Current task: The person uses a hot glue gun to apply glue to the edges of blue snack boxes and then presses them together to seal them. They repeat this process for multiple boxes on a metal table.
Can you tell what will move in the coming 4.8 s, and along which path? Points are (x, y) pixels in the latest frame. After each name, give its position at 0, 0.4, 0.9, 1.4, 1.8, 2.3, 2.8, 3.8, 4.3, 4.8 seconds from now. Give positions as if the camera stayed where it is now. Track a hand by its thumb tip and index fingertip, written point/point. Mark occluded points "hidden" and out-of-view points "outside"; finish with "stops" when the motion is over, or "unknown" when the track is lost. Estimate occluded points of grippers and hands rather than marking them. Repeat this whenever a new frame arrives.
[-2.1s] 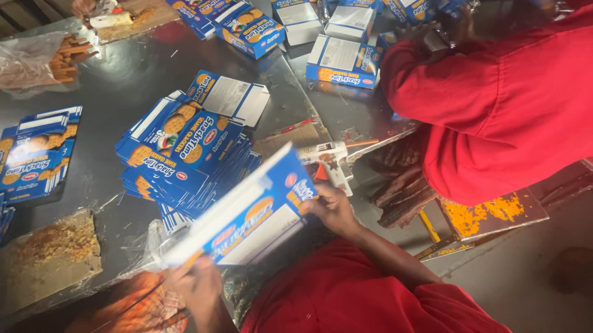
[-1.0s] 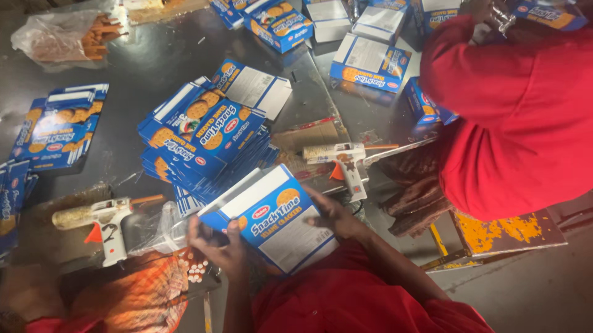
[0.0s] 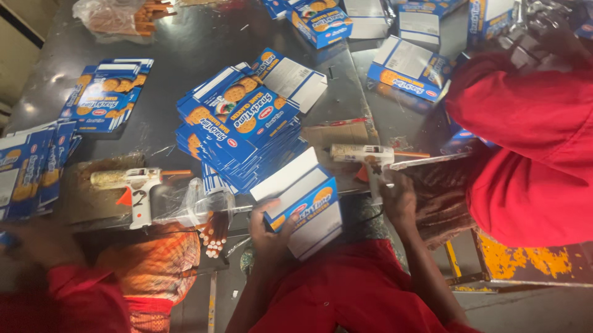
white hot glue gun: (369, 157) (369, 161) (367, 201) (370, 189) (358, 206) (367, 165) (368, 154) stops
blue Snack Time cracker box: (302, 205) (305, 209) (304, 212) (308, 211) (305, 210) (310, 211) (314, 220) hidden hidden hidden
blue Snack Time cracker box: (241, 111) (241, 111) (241, 111) (241, 111) (241, 111) (241, 111) (241, 111) (245, 119) (284, 202) (301, 183)
left hand: (297, 218)/(279, 205) (306, 220)/(284, 201) (310, 220)/(288, 207) (313, 225)/(291, 209) (314, 223)/(289, 210) (309, 224)/(290, 210) (302, 223)/(293, 216) (254, 168)/(252, 151) (215, 244)/(206, 240) (292, 216)/(290, 204)
right hand: (378, 185)/(380, 173) (374, 175)/(365, 168) (356, 232)/(353, 213) (352, 221)/(352, 204) (347, 238)/(344, 222) (360, 181)/(365, 176) (335, 205)/(327, 192) (360, 180)/(353, 174) (333, 209)/(364, 166) (344, 195)/(352, 171)

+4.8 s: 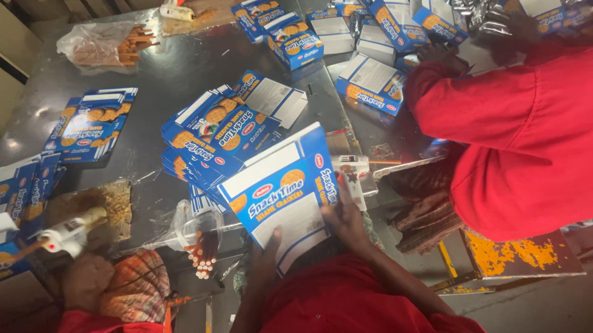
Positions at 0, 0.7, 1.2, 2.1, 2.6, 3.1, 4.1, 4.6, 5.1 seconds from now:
white hot glue gun: (350, 166) (350, 166) (350, 166) (345, 170) (355, 195) (329, 216) (345, 185) (343, 175) (343, 175)
blue Snack Time cracker box: (283, 199) (282, 222) (301, 226) (295, 228) (279, 227) (280, 228) (279, 227) (290, 239) (297, 246)
left hand: (277, 233)/(275, 221) (249, 218)/(226, 209) (279, 225)/(280, 213) (295, 236)/(273, 217) (290, 232)/(266, 220) (302, 233)/(275, 220) (295, 235)/(270, 222) (291, 237)/(272, 234) (291, 244)/(303, 226)
right hand: (326, 207)/(331, 183) (312, 234)/(308, 215) (323, 206)/(317, 204) (354, 186)/(345, 184) (354, 227)/(347, 212) (329, 244)/(328, 227) (339, 204)/(341, 190) (344, 196)/(344, 177) (327, 224)/(318, 217)

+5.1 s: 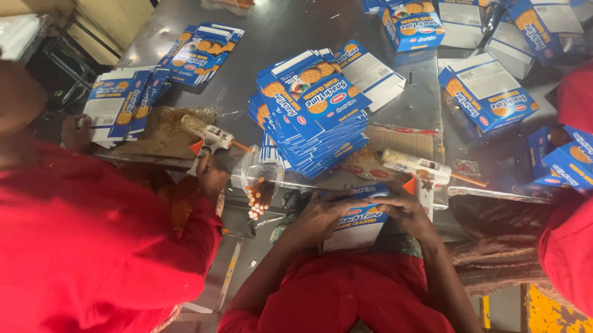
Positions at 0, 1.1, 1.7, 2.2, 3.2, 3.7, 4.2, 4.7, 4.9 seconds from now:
white hot glue gun: (422, 170) (422, 170) (422, 170) (422, 170) (422, 170) (414, 163) (398, 197) (399, 190) (405, 190)
blue Snack Time cracker box: (357, 217) (508, 47) stops
blue Snack Time cracker box: (313, 93) (347, 188) (344, 177) (336, 202) (343, 197) (346, 196) (337, 192) (337, 188) (338, 188)
left hand: (342, 215)/(361, 203) (281, 187)/(275, 179) (331, 193)/(327, 183) (307, 186)/(290, 169) (339, 202)/(325, 186) (341, 207)/(324, 183) (345, 202)/(324, 181) (348, 205)/(327, 183) (347, 206)/(328, 184)
right hand: (381, 211)/(375, 201) (377, 203)/(409, 173) (360, 207)/(370, 185) (363, 210)/(366, 189) (426, 201)/(433, 192) (406, 186)/(398, 179) (386, 227)/(386, 211) (378, 218)/(382, 205) (384, 216)/(387, 201)

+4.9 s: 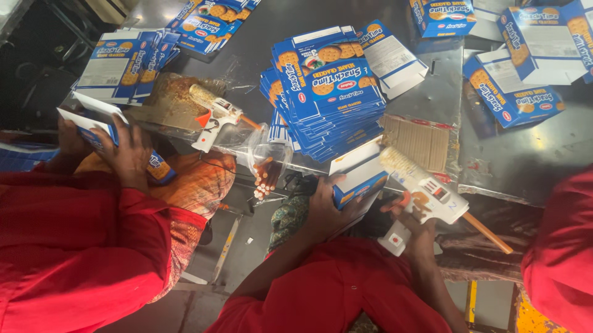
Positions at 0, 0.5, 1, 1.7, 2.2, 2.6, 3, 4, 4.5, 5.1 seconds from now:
white hot glue gun: (426, 190) (426, 189) (434, 165) (441, 158) stops
blue Snack Time cracker box: (358, 183) (357, 192) (395, 199) (469, 220) (511, 153) outside stops
blue Snack Time cracker box: (329, 74) (329, 74) (329, 74) (329, 74) (329, 74) (326, 72) (346, 106) (361, 155) (362, 196) (368, 198)
left hand: (360, 199)/(341, 176) (358, 199)/(341, 176) (355, 198)/(340, 177) (351, 196)/(357, 188) (324, 154)/(326, 140) (319, 126)/(319, 101) (317, 146)/(323, 144) (341, 169)/(324, 149) (338, 183)/(341, 165) (361, 199)/(350, 180)
right hand: (395, 212)/(400, 196) (397, 213)/(402, 198) (421, 177)/(428, 180) (384, 197)/(381, 182) (474, 170)/(467, 160) (459, 176)/(445, 168) (413, 180)/(432, 158) (371, 204)/(371, 189) (384, 193)/(384, 183) (420, 191)/(424, 182)

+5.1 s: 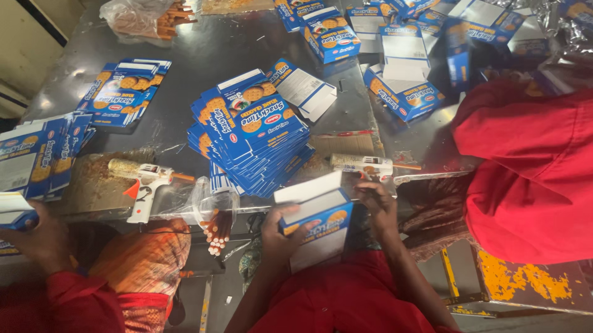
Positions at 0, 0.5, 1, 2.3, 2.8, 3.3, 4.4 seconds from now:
white hot glue gun: (368, 166) (365, 173) (368, 194) (369, 185) (363, 167) stops
blue Snack Time cracker box: (315, 222) (305, 222) (290, 220) (289, 221) (292, 224) (308, 226) (490, 81)
left hand: (311, 225)/(297, 210) (304, 225)/(285, 208) (300, 222)/(279, 207) (304, 226)/(283, 209) (300, 225)/(283, 216) (301, 225)/(306, 215) (255, 160)/(250, 151)
right hand: (364, 199)/(364, 190) (375, 191)/(365, 184) (360, 229)/(353, 214) (352, 211)/(354, 196) (366, 180)/(377, 178) (336, 213)/(330, 202) (373, 174)/(365, 171)

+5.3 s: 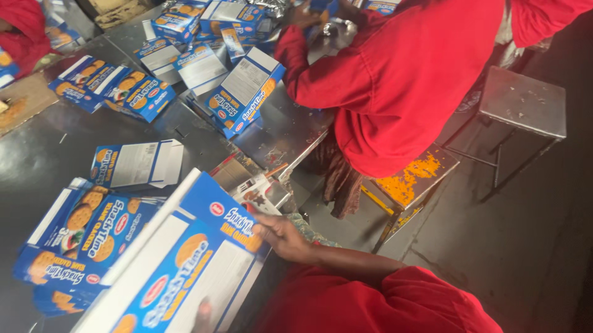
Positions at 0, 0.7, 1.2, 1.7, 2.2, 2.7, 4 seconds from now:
white hot glue gun: (257, 191) (257, 191) (257, 191) (257, 191) (257, 191) (253, 197) (270, 243)
blue Snack Time cracker box: (176, 268) (195, 287) (225, 286) (231, 289) (242, 287) (219, 290) (207, 296)
left hand: (222, 278)/(223, 263) (184, 309)/(160, 304) (199, 315)/(162, 305) (206, 316)/(186, 303) (234, 307)/(222, 294) (216, 302)/(193, 298) (229, 288)/(201, 289)
right hand: (254, 234)/(244, 219) (256, 283)/(248, 279) (244, 270)/(228, 245) (243, 257)/(240, 262) (255, 244)/(250, 245) (276, 213)/(272, 206) (281, 279)/(268, 263)

